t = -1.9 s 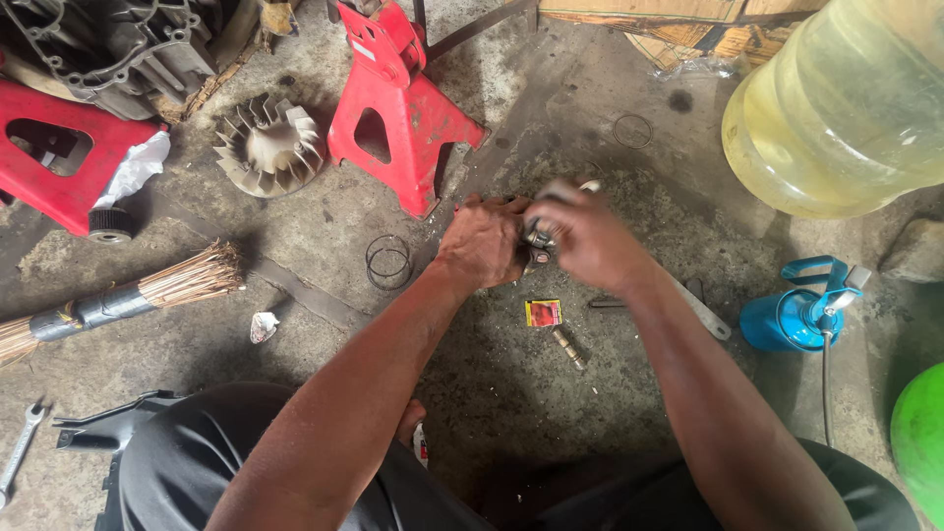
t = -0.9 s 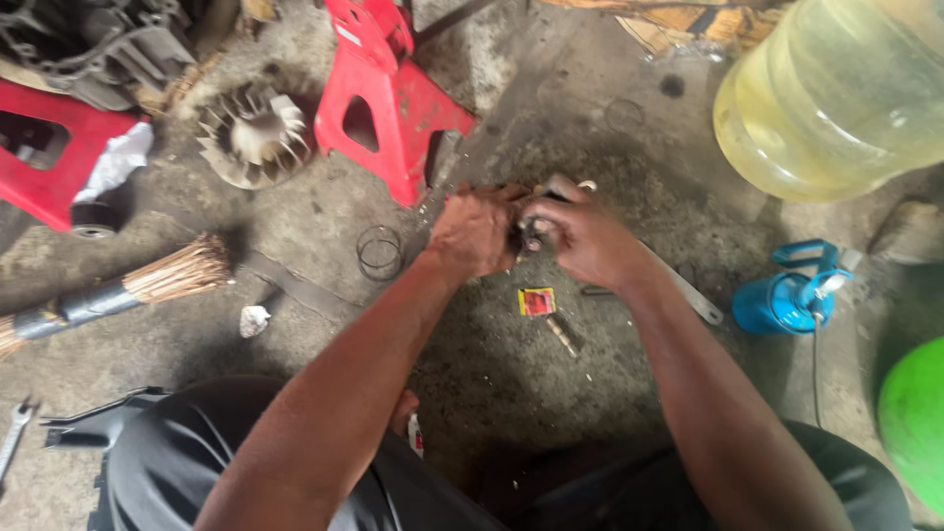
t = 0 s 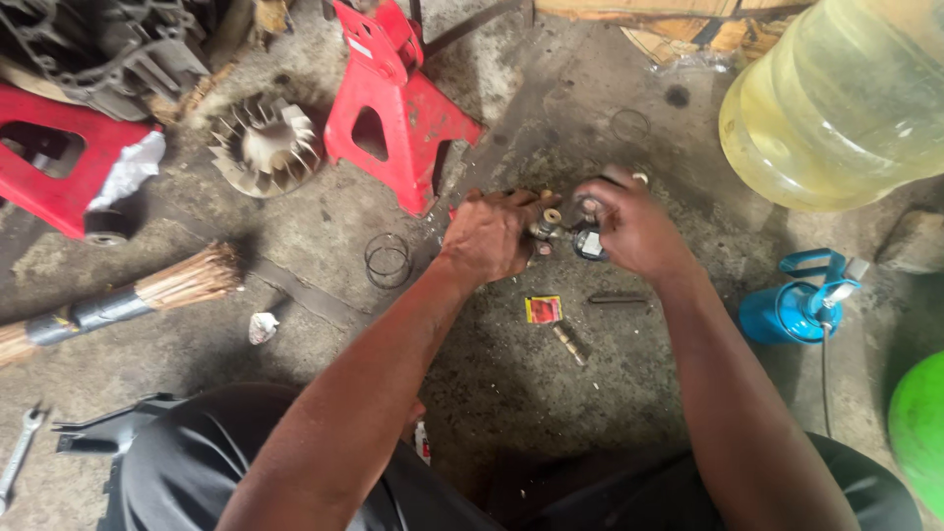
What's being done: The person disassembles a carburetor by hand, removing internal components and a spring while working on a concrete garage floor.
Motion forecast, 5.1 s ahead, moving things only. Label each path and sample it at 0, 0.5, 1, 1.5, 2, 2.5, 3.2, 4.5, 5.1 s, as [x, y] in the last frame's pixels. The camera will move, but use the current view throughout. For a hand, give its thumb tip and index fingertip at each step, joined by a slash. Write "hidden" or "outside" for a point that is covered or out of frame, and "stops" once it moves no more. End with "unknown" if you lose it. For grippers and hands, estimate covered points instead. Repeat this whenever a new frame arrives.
metal carburetor-like valve assembly with brass fittings: [546, 230] [545, 227] [547, 217] stops
folded piece of gray sandpaper: [588, 205] [569, 207] [565, 192] [572, 186] [585, 187] [578, 183] [577, 192] [574, 190] [565, 194]
left hand: [531, 242]/[552, 191] [542, 246]/[551, 194] [547, 241]/[542, 192] [556, 237]/[548, 185] [560, 238]/[552, 184] [555, 238]/[550, 184] stops
right hand: [593, 208]/[563, 190] [576, 214]/[546, 202] [576, 203]/[561, 184] [562, 192]/[564, 183] [569, 194]/[569, 186] [566, 194]/[567, 185] [563, 201]/[565, 193] stops

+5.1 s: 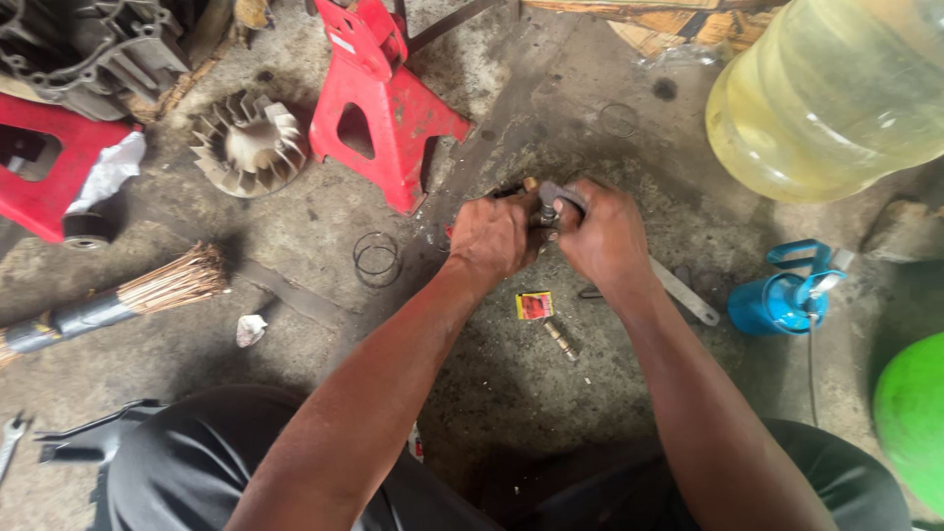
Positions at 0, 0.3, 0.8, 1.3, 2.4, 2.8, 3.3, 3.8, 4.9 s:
folded piece of gray sandpaper: [558, 195] [552, 187] [562, 193] [561, 184] [577, 206] [577, 204] [560, 184] [566, 186] [562, 204]
left hand: [542, 241]/[531, 204] [547, 240]/[528, 212] [545, 246]/[535, 194] [543, 253]/[529, 187] [547, 240]/[535, 188] [536, 258]/[532, 183] [537, 252]/[529, 195] [537, 242]/[529, 181] [522, 263]/[529, 190]
right hand: [556, 207]/[553, 193] [556, 188]/[555, 180] [559, 188]/[569, 188] [564, 196]/[574, 196] [568, 190]/[572, 198] [561, 182]/[567, 180] [556, 191]/[563, 191] [559, 185]/[563, 185] [549, 193]/[553, 193]

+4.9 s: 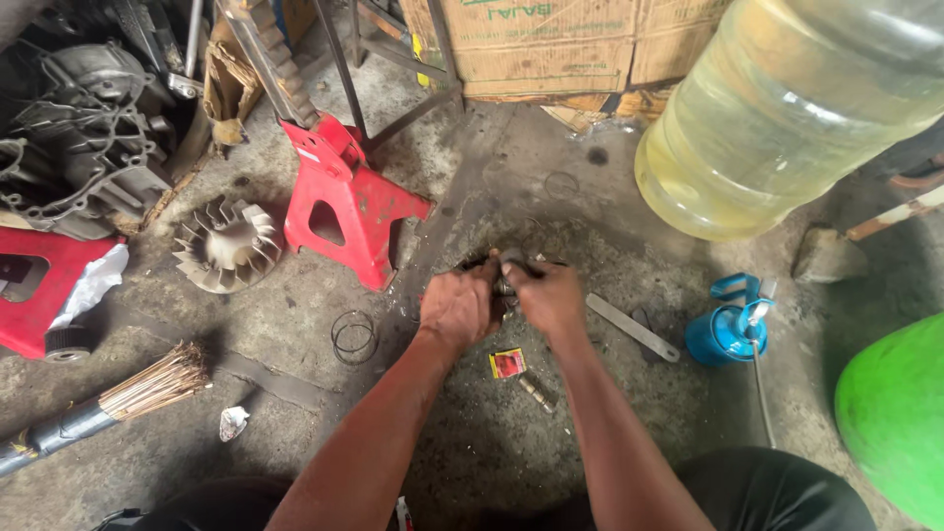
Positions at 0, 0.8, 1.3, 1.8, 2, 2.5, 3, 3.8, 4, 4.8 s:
folded piece of gray sandpaper: [515, 260] [518, 251] [515, 252] [534, 243] [526, 250] [515, 261] [514, 264] [497, 265] [503, 262] [544, 251]
left hand: [489, 318]/[484, 252] [484, 305]/[476, 291] [493, 316]/[486, 245] [498, 299]/[488, 246] [495, 307]/[492, 253] [499, 307]/[499, 256] [498, 311]/[495, 256] [499, 310]/[487, 272] [501, 309]/[489, 273] [491, 318]/[501, 267]
right hand: [501, 252]/[506, 251] [503, 249]/[518, 263] [513, 249]/[519, 249] [532, 252]/[535, 245] [529, 263]/[517, 247] [536, 276]/[509, 258] [538, 271]/[505, 254] [535, 277]/[497, 260] [534, 286]/[499, 272] [540, 260]/[531, 245]

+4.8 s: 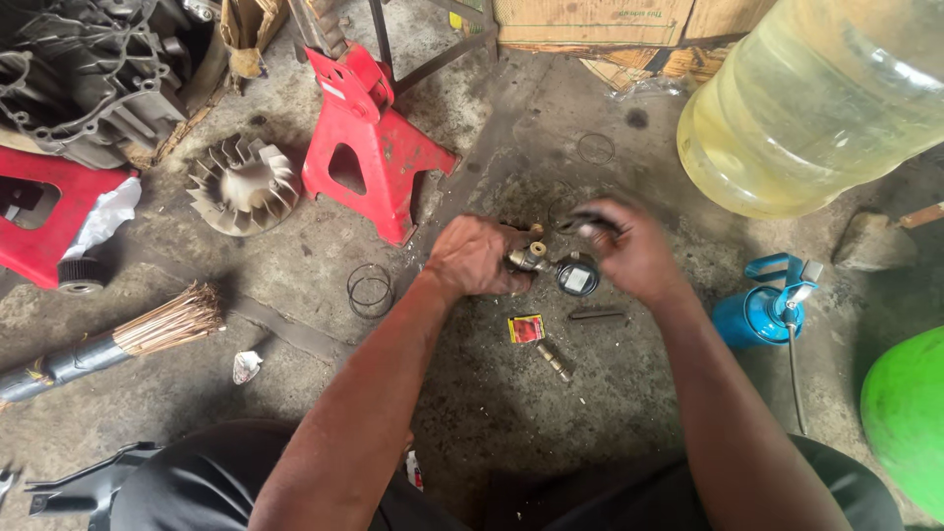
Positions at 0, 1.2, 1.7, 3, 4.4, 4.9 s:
metal carburetor-like valve assembly with brass fittings: [531, 260] [528, 262] [529, 261] [526, 256] [528, 244] [534, 234]
folded piece of gray sandpaper: [587, 223] [552, 244] [530, 249] [556, 235] [592, 198] [558, 231]
left hand: [521, 288]/[536, 236] [518, 293]/[530, 249] [519, 289]/[516, 256] [518, 288]/[528, 250] [526, 269]/[534, 222] [530, 261]/[529, 205]
right hand: [581, 233]/[574, 215] [577, 257]/[542, 239] [564, 262]/[533, 246] [572, 241]/[552, 224] [592, 211]/[586, 203] [546, 236]/[540, 218]

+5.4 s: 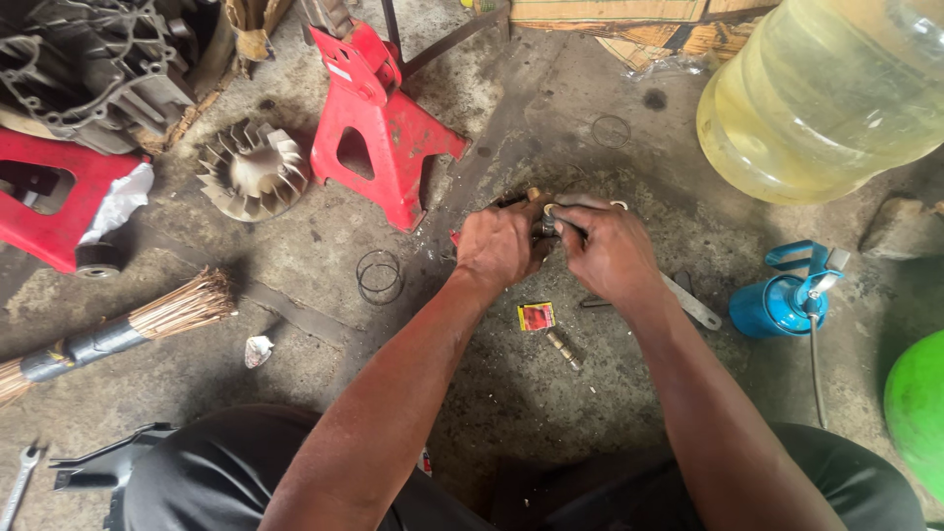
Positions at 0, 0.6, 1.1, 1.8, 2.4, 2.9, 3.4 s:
left hand: [544, 249]/[539, 194] [543, 251]/[539, 199] [542, 250]/[539, 203] [547, 252]/[541, 198] [541, 254]/[532, 214] [541, 253]/[538, 201] [540, 253]/[532, 222]
right hand: [556, 223]/[548, 209] [571, 233]/[553, 208] [572, 236]/[555, 211] [561, 218]/[552, 201] [565, 228]/[548, 205] [569, 230]/[549, 208] [573, 240]/[547, 210]

